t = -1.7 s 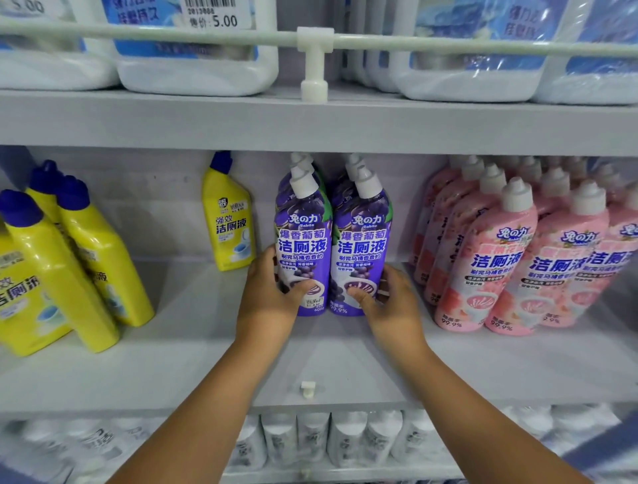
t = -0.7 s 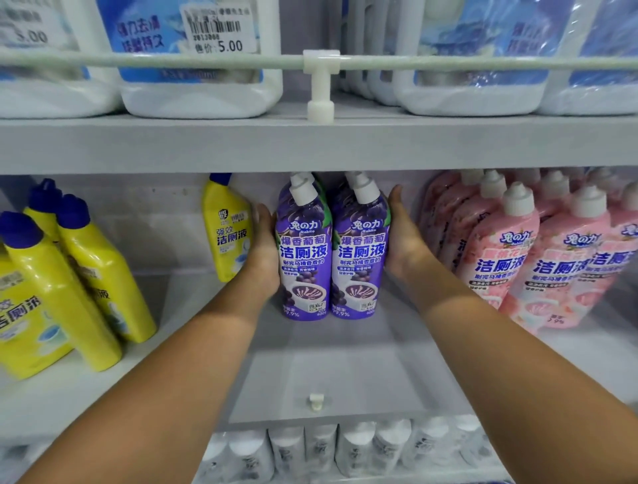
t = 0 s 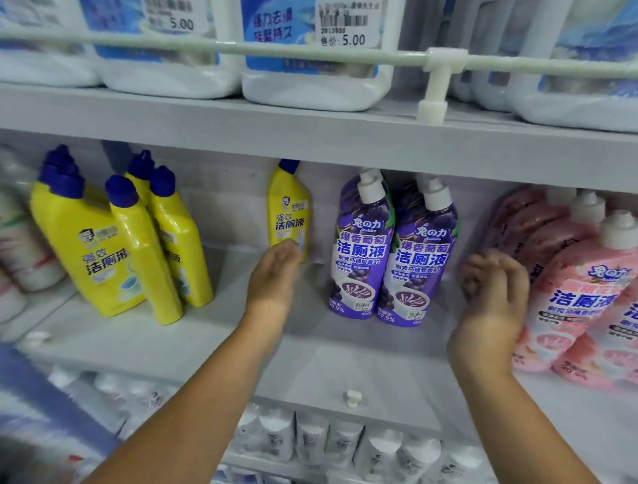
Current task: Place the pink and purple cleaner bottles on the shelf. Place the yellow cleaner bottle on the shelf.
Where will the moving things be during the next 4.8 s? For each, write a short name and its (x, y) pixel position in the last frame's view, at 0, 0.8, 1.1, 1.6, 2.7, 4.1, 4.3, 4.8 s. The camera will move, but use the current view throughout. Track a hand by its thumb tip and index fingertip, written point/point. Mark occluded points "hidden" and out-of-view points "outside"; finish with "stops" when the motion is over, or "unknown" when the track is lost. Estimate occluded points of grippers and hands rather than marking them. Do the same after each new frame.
yellow cleaner bottle with blue cap: (289, 210) (289, 210) (289, 210) (283, 183) (294, 272) (279, 243) (279, 242) (196, 220)
yellow cleaner bottle with blue cap: (146, 254) (146, 234) (164, 239) (204, 241) (191, 235) (227, 220) (232, 217) (202, 181)
yellow cleaner bottle with blue cap: (181, 242) (188, 224) (226, 242) (250, 189) stops
left hand: (301, 243)/(297, 240) (169, 260)/(142, 236) (176, 270)/(150, 226) (223, 274)/(209, 225) (231, 276)/(185, 234) (231, 257)/(214, 231) (227, 265)/(215, 239) (49, 274)/(41, 259)
right hand: (481, 260)/(479, 253) (180, 251)/(178, 231) (222, 256)/(231, 231) (244, 225)/(265, 221) (273, 244)/(288, 251) (260, 284)/(281, 259) (262, 282)/(281, 260) (133, 193)/(158, 164)

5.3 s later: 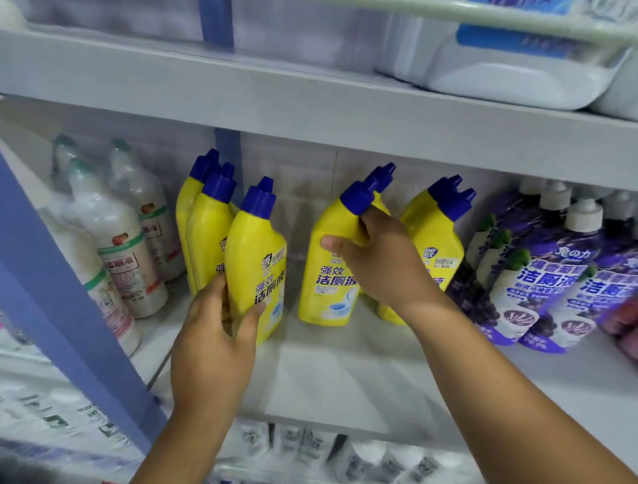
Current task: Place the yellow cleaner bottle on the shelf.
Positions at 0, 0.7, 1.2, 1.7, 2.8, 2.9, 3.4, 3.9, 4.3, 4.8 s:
yellow cleaner bottle with blue cap: (436, 254) (436, 254) (426, 260) (422, 254) (428, 228) stops
yellow cleaner bottle with blue cap: (334, 261) (364, 255) (360, 249) (362, 244) (371, 214) stops
yellow cleaner bottle with blue cap: (256, 267) (267, 272) (267, 272) (267, 272) (289, 277) (315, 281) (431, 281) (423, 270) (421, 269) (419, 267)
yellow cleaner bottle with blue cap: (209, 239) (209, 239) (209, 239) (209, 239) (223, 249) (234, 258) (366, 271) (369, 261) stops
left hand: (263, 306)/(230, 275) (285, 311)/(263, 301) (365, 287)/(326, 253) (363, 283)/(337, 254) (235, 272)/(207, 254) (241, 281)/(217, 259) (356, 290)/(354, 264) (359, 293)/(351, 263) (357, 289)/(348, 261) (356, 287)/(345, 260)
right hand: (324, 238)/(342, 229) (434, 277)/(450, 258) (396, 305)/(420, 275) (393, 295)/(414, 268) (286, 298)/(295, 271) (313, 303)/(324, 277) (431, 296)/(439, 280) (412, 298)/(425, 275) (410, 295)/(422, 274) (407, 291)/(420, 273)

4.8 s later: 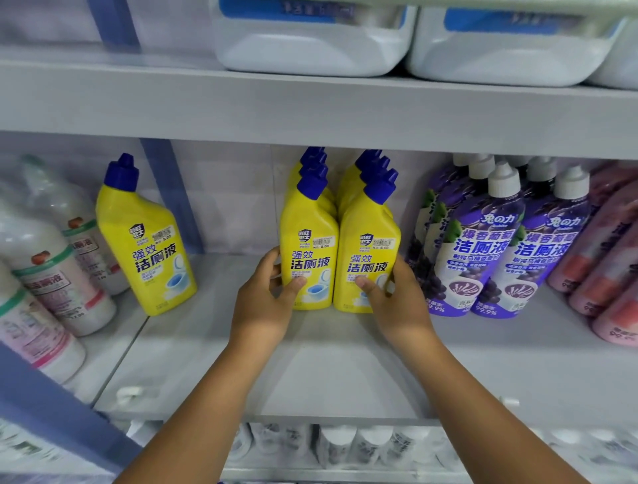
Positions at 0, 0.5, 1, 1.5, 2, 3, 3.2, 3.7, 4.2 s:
yellow cleaner bottle with blue cap: (308, 245) (296, 204) stops
yellow cleaner bottle with blue cap: (145, 245) (147, 243) (289, 283) (315, 269) (312, 266) stops
left hand: (304, 277)/(292, 251) (157, 241)/(117, 236) (281, 316)/(280, 287) (317, 294)/(301, 262) (232, 218)/(258, 216) (270, 199)/(308, 205) (261, 205)/(291, 211) (312, 286)/(292, 261) (305, 285)/(284, 266)
right hand: (356, 275)/(369, 255) (360, 280)/(376, 262) (360, 277)/(375, 260) (360, 279)/(376, 261) (410, 237)/(391, 238) (404, 202)/(367, 205) (408, 206)/(377, 213) (363, 271)/(378, 252) (368, 269)/(383, 256)

